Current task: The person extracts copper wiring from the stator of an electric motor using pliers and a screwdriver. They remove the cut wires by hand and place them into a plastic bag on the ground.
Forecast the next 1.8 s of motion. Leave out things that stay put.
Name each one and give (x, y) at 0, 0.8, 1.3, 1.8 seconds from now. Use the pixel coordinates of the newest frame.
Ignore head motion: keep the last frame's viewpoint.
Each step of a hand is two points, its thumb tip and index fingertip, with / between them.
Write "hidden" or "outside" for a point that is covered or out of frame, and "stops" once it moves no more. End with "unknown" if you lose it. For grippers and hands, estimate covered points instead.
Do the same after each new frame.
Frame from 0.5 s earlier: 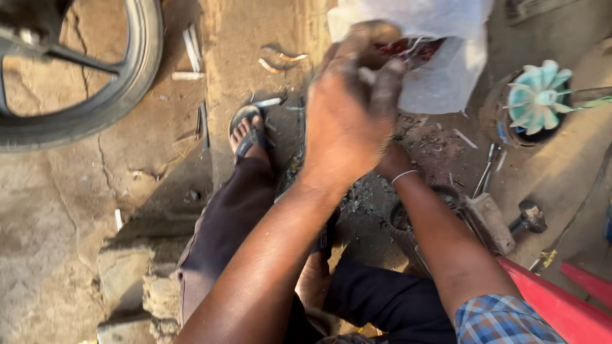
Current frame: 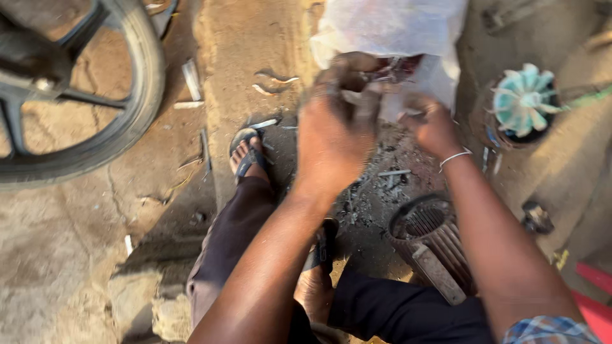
left hand: (375, 87)/(372, 69) (397, 119)/(388, 92) (403, 115)/(395, 90) (385, 90)/(379, 72)
right hand: (400, 123)/(400, 111) (457, 126)/(462, 114) (452, 120)/(450, 120) (410, 147)/(409, 134)

